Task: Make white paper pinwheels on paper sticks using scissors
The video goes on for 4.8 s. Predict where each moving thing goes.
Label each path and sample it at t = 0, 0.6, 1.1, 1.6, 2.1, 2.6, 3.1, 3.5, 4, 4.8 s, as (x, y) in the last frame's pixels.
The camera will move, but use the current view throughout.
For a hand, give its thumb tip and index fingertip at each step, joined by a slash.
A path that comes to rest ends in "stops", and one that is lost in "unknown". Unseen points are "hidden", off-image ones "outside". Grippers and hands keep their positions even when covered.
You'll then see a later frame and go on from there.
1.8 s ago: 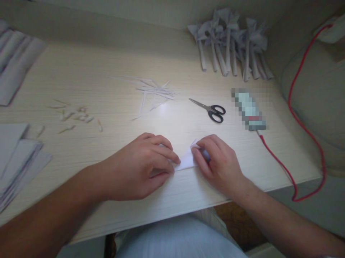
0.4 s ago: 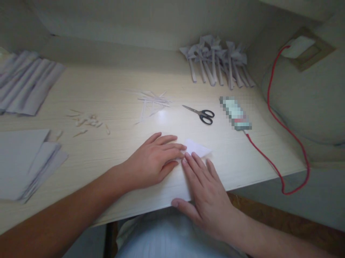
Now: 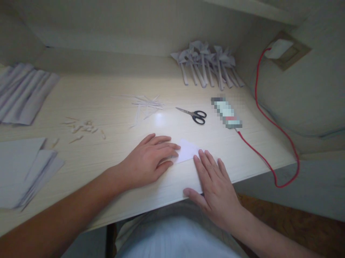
folded white paper triangle: (184, 151) (189, 149) (184, 147) (179, 142) (176, 140) (173, 139) (173, 136) (169, 132) (163, 125) (152, 112)
left hand: (170, 161)/(178, 158) (181, 158)/(187, 149) (178, 156)/(184, 145) (172, 150)/(178, 138) (168, 148)/(175, 136) (167, 146)/(174, 135) (165, 140)/(172, 131) (163, 134)/(167, 126) (155, 120)/(151, 123) (136, 110)/(147, 128)
right hand: (185, 189)/(193, 157) (186, 185)/(192, 158) (194, 165)/(191, 154) (189, 134)/(187, 125) (180, 126)/(179, 123) (178, 138)/(174, 132) (178, 140)/(176, 132) (177, 134)/(174, 128) (173, 137)/(178, 144) (167, 127)/(169, 134)

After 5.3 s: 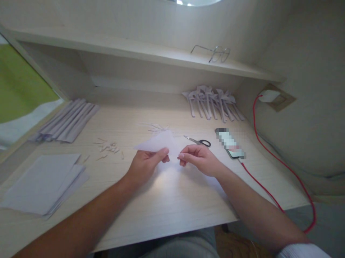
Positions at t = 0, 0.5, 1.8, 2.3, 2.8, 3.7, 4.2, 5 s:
folded white paper triangle: (161, 143) (156, 142) (151, 137) (142, 135) (142, 136) (143, 136) (150, 143) (149, 140)
black-handled scissors: (198, 142) (196, 142) (192, 145) (185, 162) stops
left hand: (169, 149)/(167, 160) (168, 149)/(166, 158) (164, 146)/(161, 150) (159, 143)/(156, 145) (160, 144)/(159, 148) (158, 142)/(156, 151) (165, 148)/(162, 158) (163, 146)/(161, 151)
right hand: (178, 156)/(179, 161) (195, 148)/(194, 149) (188, 155)/(193, 154) (182, 174)/(186, 169) (181, 176)/(186, 171) stops

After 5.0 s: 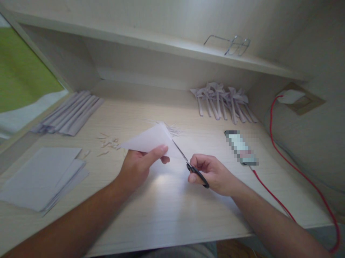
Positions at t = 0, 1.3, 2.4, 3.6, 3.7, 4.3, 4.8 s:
folded white paper triangle: (154, 140) (158, 145) (164, 150) (168, 149) (169, 149) (150, 131) (154, 137)
black-handled scissors: (190, 165) (189, 165) (188, 164) (197, 148) (197, 151) stops
left hand: (168, 147)/(166, 152) (171, 150)/(168, 161) (174, 153)/(172, 166) (178, 154)/(172, 164) (178, 154)/(172, 164) (157, 135)/(156, 143) (161, 142)/(161, 145)
right hand: (186, 181)/(194, 175) (183, 179)/(193, 175) (181, 178)/(191, 174) (197, 153)/(202, 152) (199, 155)/(203, 153) (170, 178)/(165, 180) (176, 137)/(176, 131)

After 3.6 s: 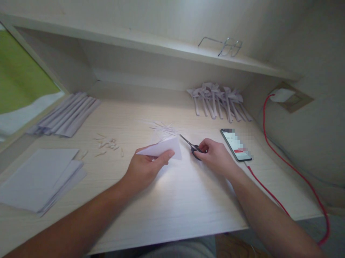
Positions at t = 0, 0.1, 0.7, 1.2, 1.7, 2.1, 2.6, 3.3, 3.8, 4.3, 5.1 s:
folded white paper triangle: (164, 148) (166, 147) (147, 130) (151, 136) (161, 152) (175, 152) (180, 153) (181, 153) (181, 156) (185, 154) (174, 173)
left hand: (175, 152)/(168, 162) (174, 152)/(169, 162) (153, 134)/(153, 142) (157, 140)/(158, 144) (171, 154)/(173, 148) (174, 165)/(178, 148) (176, 160)/(176, 154) (177, 162)/(176, 156) (178, 165)/(178, 156) (177, 167)/(178, 154) (174, 161)/(173, 150)
right hand: (194, 152)/(199, 151) (195, 153)/(199, 152) (167, 176)/(162, 178) (172, 136)/(173, 130) (175, 154)/(179, 149) (187, 148)/(187, 148) (180, 154)/(182, 146) (179, 158)/(182, 142) (181, 158)/(181, 141) (184, 158)/(183, 139) (184, 175)/(174, 160)

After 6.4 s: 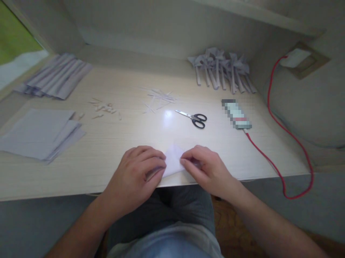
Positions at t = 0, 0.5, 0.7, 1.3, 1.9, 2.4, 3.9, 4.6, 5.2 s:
folded white paper triangle: (172, 162) (170, 158) (169, 159) (166, 160) (165, 161) (164, 162) (169, 156) (171, 155) (175, 158)
left hand: (162, 169)/(167, 168) (164, 167)/(163, 169) (163, 166)/(160, 170) (159, 165)/(153, 172) (157, 165)/(152, 170) (154, 166)/(155, 164) (154, 170)/(169, 165) (153, 167)/(166, 161) (153, 169)/(168, 165)
right hand: (184, 162)/(182, 164) (179, 155)/(182, 158) (174, 153)/(180, 160) (174, 150)/(176, 155) (173, 151)/(176, 155) (173, 151)/(175, 156) (176, 151)/(175, 143) (171, 175)/(167, 163) (173, 200)/(182, 166)

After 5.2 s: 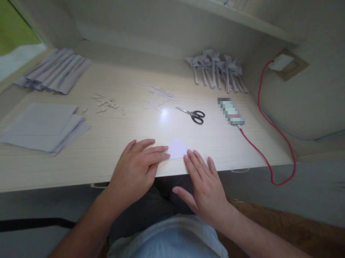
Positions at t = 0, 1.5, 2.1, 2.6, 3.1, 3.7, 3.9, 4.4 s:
folded white paper triangle: (177, 150) (172, 94) (166, 88) (159, 90) (157, 86) (171, 101) (173, 101) (164, 99)
black-handled scissors: (192, 114) (192, 114) (192, 115) (191, 117) (190, 112) (200, 95) (199, 98) (197, 99)
left hand: (157, 159)/(171, 157) (170, 96)/(168, 107) (174, 89)/(170, 99) (167, 93)/(163, 102) (163, 92)/(160, 102) (180, 113)/(178, 116) (183, 109)/(182, 113) (175, 102)/(172, 116)
right hand: (176, 188)/(183, 157) (192, 106)/(187, 106) (200, 115)/(200, 116) (196, 117)/(198, 119) (193, 114)/(194, 114) (185, 101)/(190, 108) (185, 104)/(189, 110) (185, 108)/(189, 112)

